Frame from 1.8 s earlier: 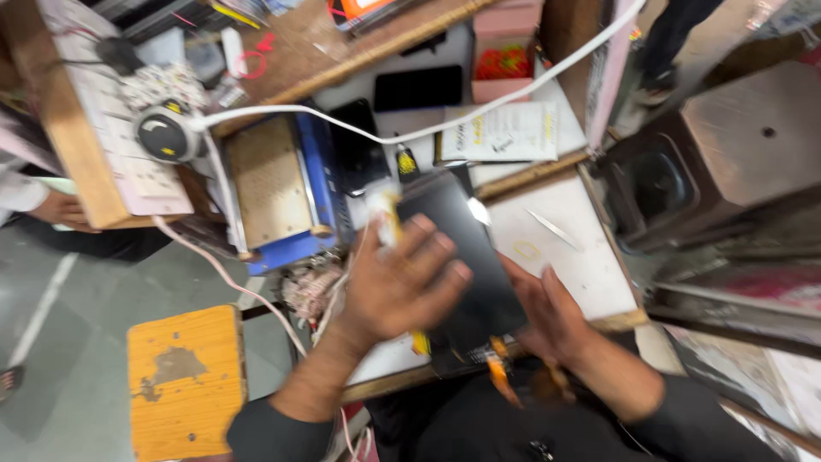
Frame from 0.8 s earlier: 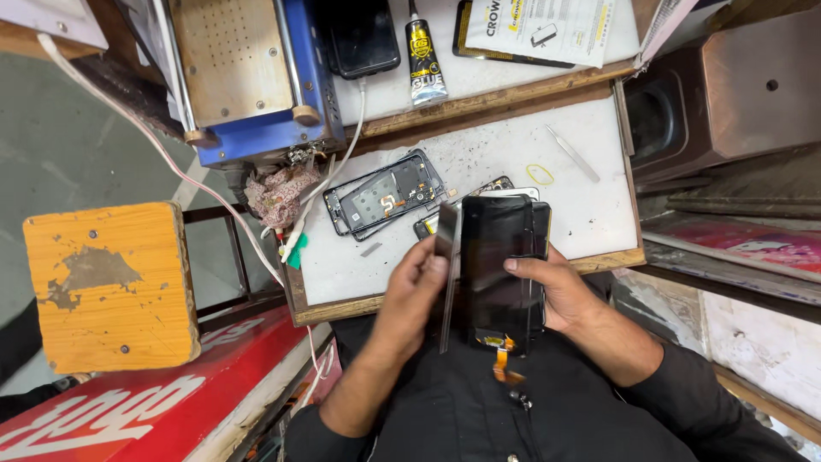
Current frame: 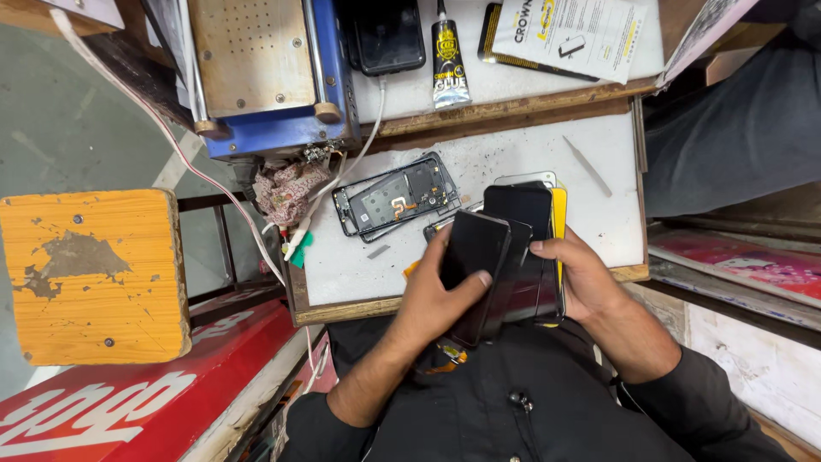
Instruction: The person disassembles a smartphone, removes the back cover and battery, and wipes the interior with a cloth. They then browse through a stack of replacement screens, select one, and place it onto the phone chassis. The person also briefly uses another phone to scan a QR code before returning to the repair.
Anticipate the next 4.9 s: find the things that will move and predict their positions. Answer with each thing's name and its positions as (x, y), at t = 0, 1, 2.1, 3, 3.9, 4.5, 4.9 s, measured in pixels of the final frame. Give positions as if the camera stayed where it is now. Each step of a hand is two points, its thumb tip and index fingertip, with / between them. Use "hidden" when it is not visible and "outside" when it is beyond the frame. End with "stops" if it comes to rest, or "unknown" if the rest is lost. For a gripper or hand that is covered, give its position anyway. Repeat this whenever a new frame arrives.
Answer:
stack of replacement phone screens: (503, 263) (481, 236) (484, 239) (477, 245) (447, 244) (405, 245) (404, 218)
silver-backed replacement screen with orange flex cable: hidden hidden (535, 158) (533, 213) (522, 224) (595, 177) (594, 162)
left hand: (481, 274)/(455, 221) (423, 223)/(455, 227) (447, 244)/(439, 205) (464, 249)/(435, 189) (447, 254)/(449, 193) (401, 266)/(422, 205) (421, 229)/(397, 165)
right hand: (533, 247)/(510, 215) (527, 233)/(499, 196) (526, 235)/(510, 194) (531, 217)/(508, 183) (551, 207)/(503, 192) (580, 182)/(588, 157) (562, 189)/(575, 137)

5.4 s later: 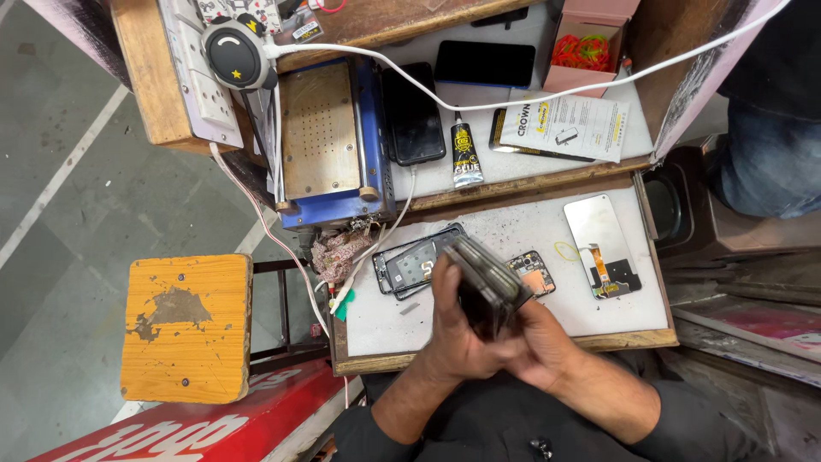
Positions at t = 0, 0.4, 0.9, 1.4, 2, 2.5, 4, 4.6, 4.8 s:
stack of replacement phone screens: (485, 282) (473, 272) outside (437, 183) (511, 256) (487, 267) hidden hidden hidden
left hand: (510, 331)/(449, 271) (462, 258)/(468, 226) outside (426, 173)/(422, 146) (478, 271)/(463, 235) (460, 284)/(480, 271) outside outside outside
right hand: (504, 282)/(476, 280) (506, 279)/(452, 306) (622, 279)/(578, 250) (545, 240)/(533, 194) (537, 225)/(477, 226) (541, 215)/(491, 171) (696, 250)/(676, 226) (557, 268)/(537, 232) (589, 256)/(595, 227)

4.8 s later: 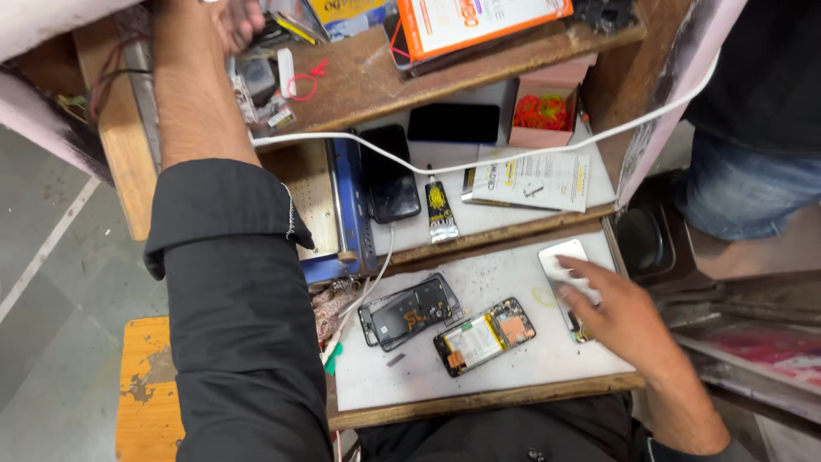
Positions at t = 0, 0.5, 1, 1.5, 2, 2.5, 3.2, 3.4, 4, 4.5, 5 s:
silver-backed replacement screen with orange flex cable: (570, 280) (574, 279) (566, 298) (499, 402) (449, 407) (449, 407) (407, 410) (406, 402) (427, 382) (428, 371) (424, 372)
left hand: outside (417, 261)/(415, 265) (401, 392)/(397, 382) (464, 418)/(430, 389) (453, 442)/(413, 372) (447, 429)/(412, 377) (413, 439)/(385, 384) (459, 425)/(436, 377) (483, 361)/(483, 354) (485, 343)/(483, 336) (495, 362)/(497, 339)
right hand: (560, 292)/(564, 262) (568, 319)/(591, 275) (617, 284)/(621, 289) (577, 330)/(567, 339) (512, 348)/(504, 349) (520, 340)/(513, 347) (465, 396)/(460, 394) (464, 387)/(463, 379) (524, 351)/(515, 336) (515, 375)/(503, 349) (515, 373)/(504, 344)

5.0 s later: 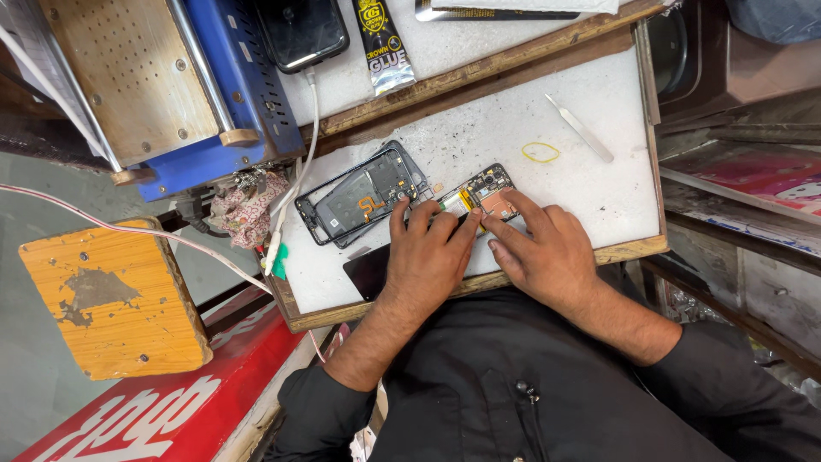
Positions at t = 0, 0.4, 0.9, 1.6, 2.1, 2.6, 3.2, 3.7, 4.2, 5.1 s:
silver-backed replacement screen with orange flex cable: (382, 267) (378, 269) (378, 273) (377, 278) (374, 276) (375, 279) (395, 280) (401, 306) (419, 303) (416, 313)
left hand: (474, 238)/(478, 212) (466, 245)/(464, 214) (455, 236)/(441, 221) (456, 252)/(467, 230) (453, 239)/(446, 223) (453, 264)/(432, 229) (418, 317)/(390, 243) (363, 294)/(393, 222) (387, 301)/(419, 224) (398, 305)/(435, 237)
right hand: (498, 247)/(485, 216) (497, 248)/(485, 217) (493, 245)/(489, 223) (502, 253)/(486, 223) (501, 252)/(488, 223) (449, 255)/(449, 229) (455, 247)/(451, 228) (422, 275)/(420, 250) (438, 268)/(439, 265) (457, 262)/(457, 256)

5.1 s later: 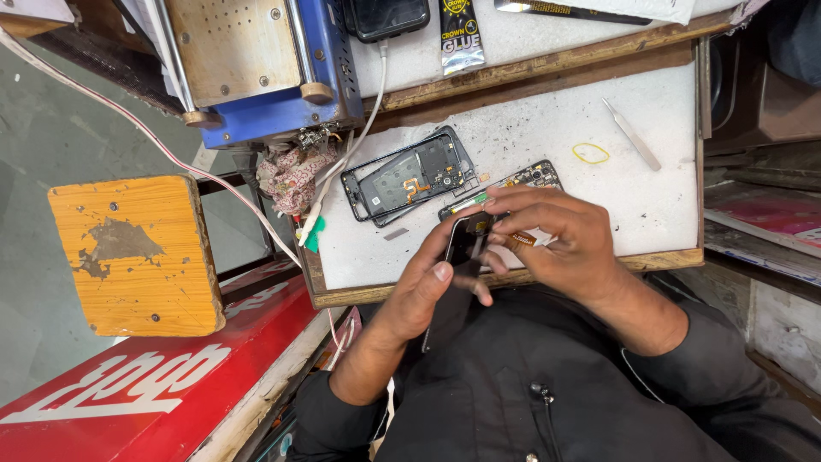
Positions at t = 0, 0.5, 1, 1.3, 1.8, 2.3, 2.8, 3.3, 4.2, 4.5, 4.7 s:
silver-backed replacement screen with orange flex cable: (455, 280) (446, 235) (424, 237) (418, 237) (415, 236) (410, 242) (408, 243) (405, 242) (407, 238) stops
left hand: (446, 264)/(481, 209) (475, 262)/(489, 209) (516, 195)/(517, 180) (505, 208)/(518, 181) (502, 213)/(518, 187) (499, 221)/(513, 199) (495, 232)/(512, 212) (495, 234)/(512, 214) (501, 211)/(515, 187) stops
right hand: (499, 237)/(501, 229) (527, 202)/(521, 190) (544, 201)/(545, 181) (530, 238)/(527, 206) (527, 239)/(524, 206) (531, 236)/(525, 204) (532, 236)/(528, 204) (530, 237)/(526, 200) (527, 231)/(525, 194) (535, 224)/(526, 198) (542, 233)/(532, 201)

